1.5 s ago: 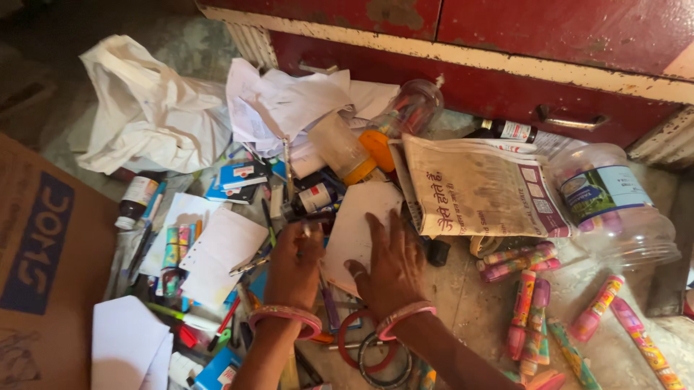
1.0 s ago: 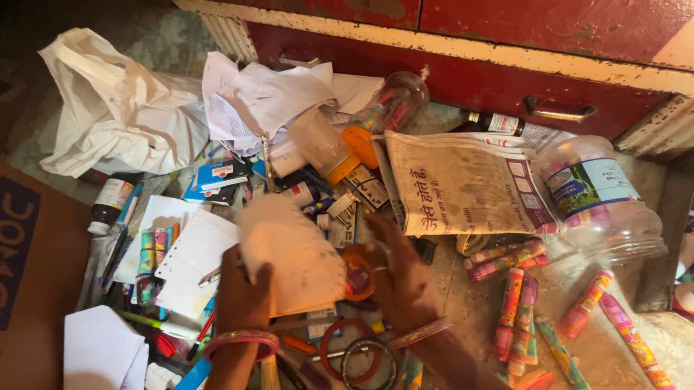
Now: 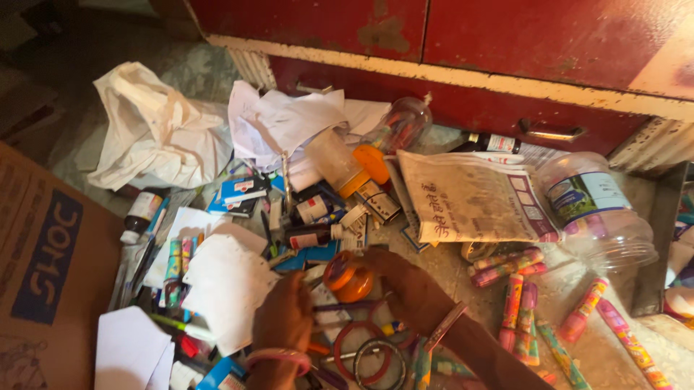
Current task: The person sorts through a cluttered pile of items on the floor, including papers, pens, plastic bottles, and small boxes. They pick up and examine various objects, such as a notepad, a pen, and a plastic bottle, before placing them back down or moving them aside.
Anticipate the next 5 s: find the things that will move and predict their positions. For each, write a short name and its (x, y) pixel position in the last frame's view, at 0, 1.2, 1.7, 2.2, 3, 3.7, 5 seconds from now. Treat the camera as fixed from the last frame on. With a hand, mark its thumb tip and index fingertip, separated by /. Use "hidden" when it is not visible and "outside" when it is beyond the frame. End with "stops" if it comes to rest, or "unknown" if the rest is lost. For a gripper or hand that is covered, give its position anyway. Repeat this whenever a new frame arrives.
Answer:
round orange container: (349, 277) (369, 274) (372, 273) (365, 284) stops
folded Hindi newspaper: (472, 198) (481, 192) (491, 154) (498, 160) (477, 209) stops
white bulb holder with red and green wires: hidden (411, 221) (411, 221) (387, 233) (328, 293) (315, 313) (318, 329)
left hand: (306, 293)/(302, 271) (388, 286)/(377, 245) (395, 280)/(375, 250) (385, 233)/(379, 217) (316, 313)/(319, 294) (333, 298)/(310, 276) (290, 300)/(299, 297)
right hand: (398, 296)/(356, 261) (437, 241)/(435, 226) (506, 119)/(454, 141) (481, 117)/(443, 114) (369, 213)/(348, 208) (347, 252)/(335, 234) (374, 245)/(360, 257)

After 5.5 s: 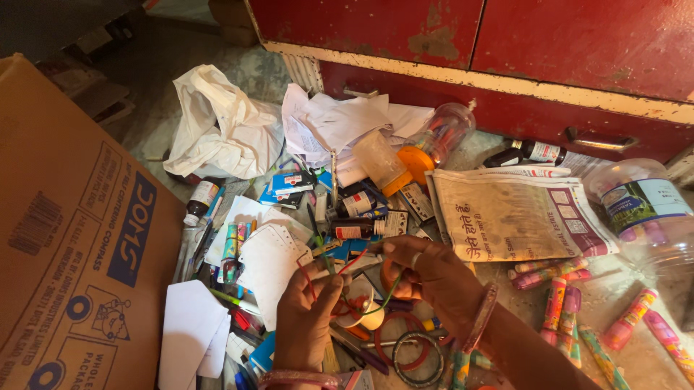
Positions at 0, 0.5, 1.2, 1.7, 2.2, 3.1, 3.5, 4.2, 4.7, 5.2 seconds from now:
white bulb holder with red and green wires: (361, 304) (363, 313) (343, 275) (331, 251) (327, 216) (359, 202) (374, 204) (424, 245) (436, 235) (410, 249)
left hand: (338, 277)/(334, 264) (345, 247)/(353, 249) (334, 204)/(349, 205) (320, 173)/(327, 184) (297, 147)/(299, 145) (362, 128)/(347, 121) (382, 154)/(343, 103) (345, 191)/(325, 168) (333, 217)/(335, 221) (382, 217)/(378, 207)
right hand: (392, 249)/(384, 258) (371, 242)/(358, 238) (372, 256)/(359, 196) (337, 226)/(332, 193) (330, 198)/(329, 190) (365, 176)/(347, 151) (377, 159)/(369, 140) (419, 201)/(409, 207) (443, 189)/(432, 192) (414, 199)/(410, 213)

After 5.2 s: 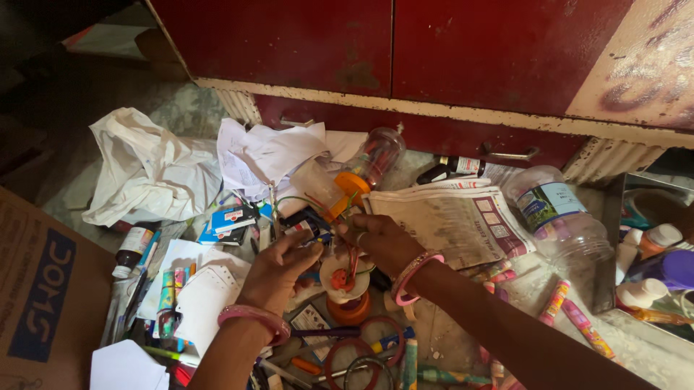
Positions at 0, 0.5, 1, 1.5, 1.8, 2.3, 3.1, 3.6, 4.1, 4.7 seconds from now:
white bulb holder with red and green wires: (344, 278) (339, 253) (451, 189) (376, 224) (367, 238) (351, 239) (339, 244) (371, 244) (402, 222) (520, 228)
left hand: (315, 249)/(313, 239) (235, 239)/(249, 241) (210, 235)/(228, 233) (331, 233)/(312, 205) (387, 254)/(359, 212) (377, 251)/(340, 217) (361, 259)/(325, 216) (373, 237)/(366, 224) (431, 218)/(387, 198) (581, 228)/(542, 191)
right hand: (343, 229)/(342, 242) (366, 208)/(358, 222) (469, 152)/(468, 158) (406, 185)/(397, 190) (389, 198)/(380, 199) (402, 218)/(392, 187) (392, 223)/(387, 218) (376, 247)/(376, 201) (423, 243)/(427, 190) (554, 224)/(530, 200)

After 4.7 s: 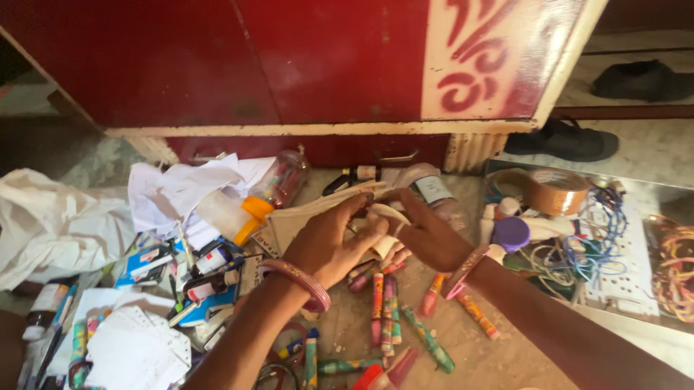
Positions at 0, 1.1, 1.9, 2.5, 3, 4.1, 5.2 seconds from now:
white bulb holder with red and green wires: (385, 227) (566, 250) (566, 250) hidden hidden hidden hidden
blue and black flat box: (194, 300) (194, 300) (194, 300) (194, 300) hidden (205, 255) hidden
left hand: (386, 225)/(370, 197) (410, 212)/(434, 159) (273, 293)/(272, 253) (261, 307)/(263, 301) (262, 260)/(263, 239) (191, 264)/(198, 260) (229, 228)/(238, 203)
right hand: (387, 223)/(376, 204) (442, 181)/(437, 162) (318, 291)/(297, 251) (301, 285)/(292, 255) (298, 272)/(290, 254) stops

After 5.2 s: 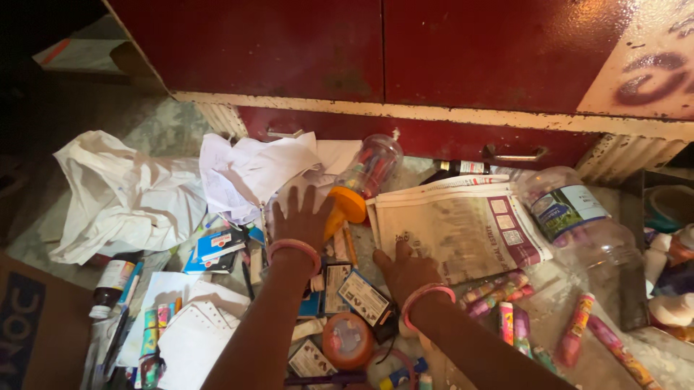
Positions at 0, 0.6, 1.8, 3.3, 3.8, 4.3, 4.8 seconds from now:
translucent jar with yellow-orange lid: (320, 214) (284, 225) (238, 240) stops
blue and white marker pen: hidden hidden (325, 235) (298, 255) (292, 257) (285, 271) (304, 313)
brown medicine bottle with white cap: (298, 293) (298, 293) (298, 293) (298, 293) (298, 293) (301, 319) (303, 342)
left hand: (318, 221)/(330, 193) (292, 247)/(287, 202) (309, 239)/(314, 227) (275, 229)/(282, 224) (274, 236)/(276, 227) (299, 275)/(292, 251) (298, 345)/(299, 322)
right hand: (400, 278)/(385, 256) (398, 281)/(386, 259) (396, 273)/(381, 251) (400, 281)/(386, 258) (386, 282)/(381, 260) (337, 285)/(327, 272) (348, 301)/(335, 285)

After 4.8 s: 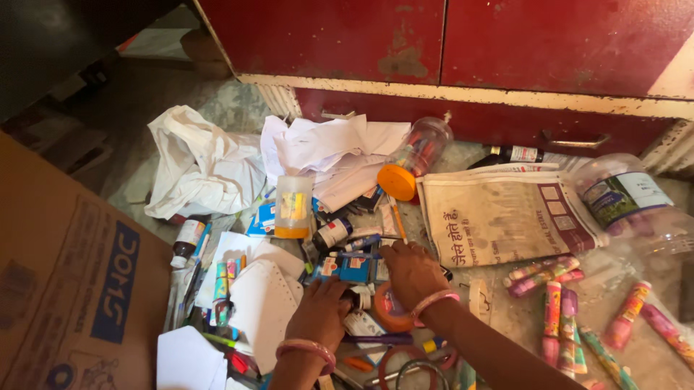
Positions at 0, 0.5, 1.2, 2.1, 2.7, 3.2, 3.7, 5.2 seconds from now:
blue and black flat box: hidden hidden hidden (320, 214) (346, 253) (351, 266) stops
brown medicine bottle with white cap: (352, 298) (352, 370) stops
dark medicine bottle with white label: (333, 232) (340, 233) (330, 292) hidden hidden hidden hidden hidden
folded white paper sheet: (358, 168) (358, 168) (358, 168) (358, 168) (358, 168) (358, 168) (358, 168) (348, 200)
left hand: (345, 302)/(347, 282) (331, 248)/(329, 225) (321, 304)/(327, 278) (324, 251)/(343, 226) (325, 238)/(332, 223) (337, 267)/(325, 256) (341, 218)/(344, 215) (328, 229)/(328, 219)
right hand: (393, 267)/(381, 253) (391, 264)/(381, 259) (393, 276)/(381, 266) (400, 267)/(388, 240) stops

